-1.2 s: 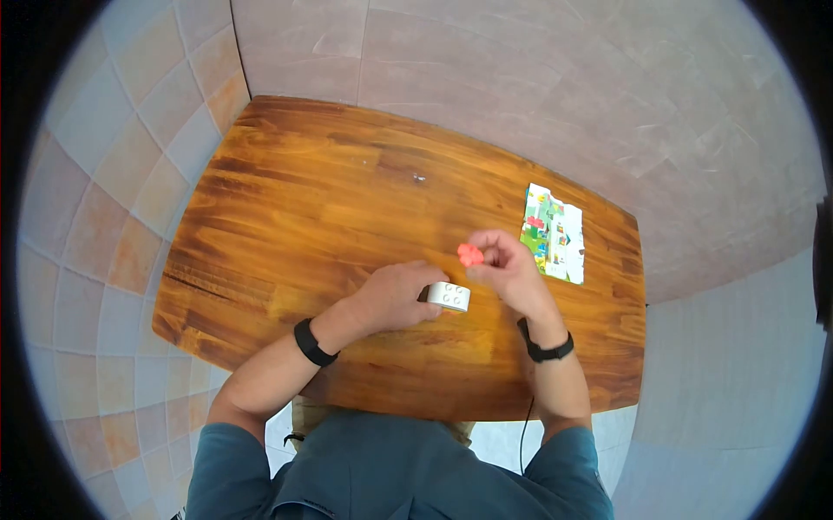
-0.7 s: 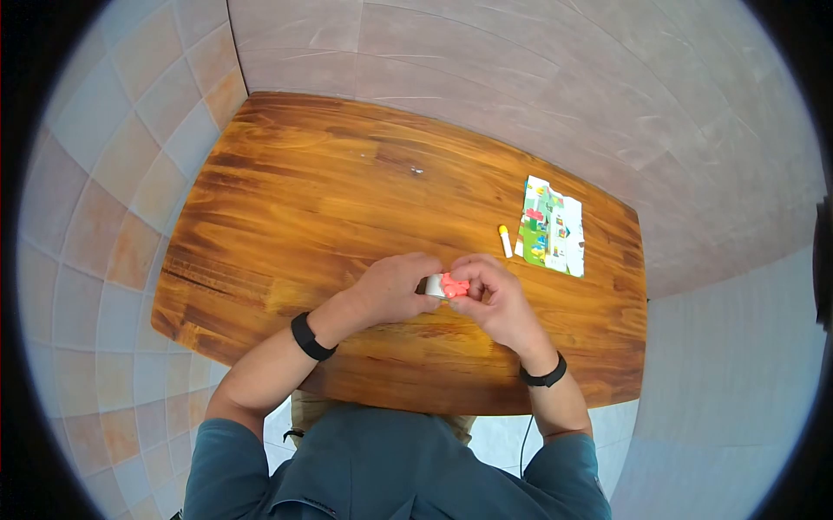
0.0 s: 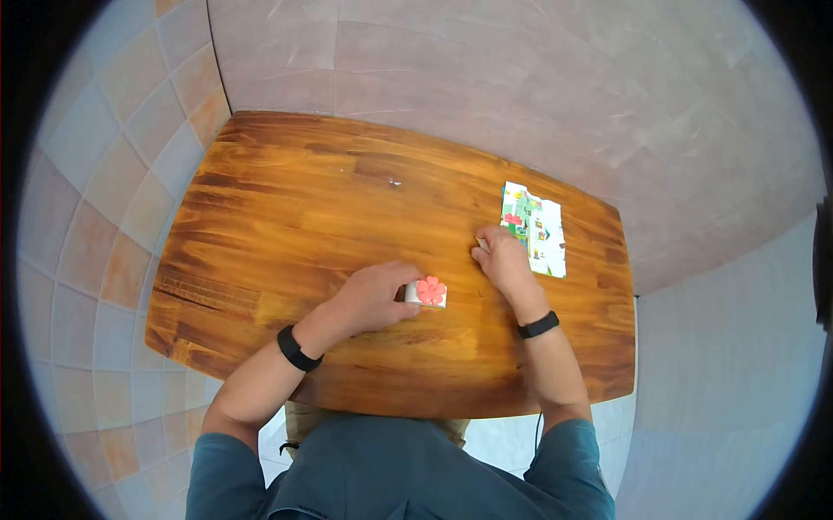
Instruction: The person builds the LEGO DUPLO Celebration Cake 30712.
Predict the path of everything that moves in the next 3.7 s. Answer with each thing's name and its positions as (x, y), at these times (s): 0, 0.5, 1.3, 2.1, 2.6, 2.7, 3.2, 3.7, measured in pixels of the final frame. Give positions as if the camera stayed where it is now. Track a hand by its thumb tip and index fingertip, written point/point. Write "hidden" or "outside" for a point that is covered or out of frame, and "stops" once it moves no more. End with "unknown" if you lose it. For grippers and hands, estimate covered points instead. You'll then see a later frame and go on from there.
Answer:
white-topped DUPLO cake base: (424, 295) (420, 295) (425, 294) (429, 295) (429, 296) (430, 296) (419, 292) (424, 265)
coral pink flower piece: (431, 290) (426, 288) (417, 287) (421, 285) (419, 285) (418, 285) (425, 288) (429, 255)
white toy candle with yellow flame: (483, 242) (467, 267) (432, 280) (435, 280) (435, 279) (435, 280) (436, 280) (436, 241)
left hand: (415, 306)/(418, 280) (412, 303)/(414, 279) (433, 295)/(434, 278) (432, 295)/(421, 284) (431, 297)/(423, 286) (432, 296)/(424, 285) (420, 298)/(414, 250) (413, 277)/(419, 257)
right hand: (478, 246)/(482, 229) (471, 260)/(467, 237) (440, 284)/(424, 268) (435, 292)/(428, 267) (434, 287)/(431, 270) (433, 286)/(433, 272) (462, 282)/(467, 252) (462, 321)/(463, 300)

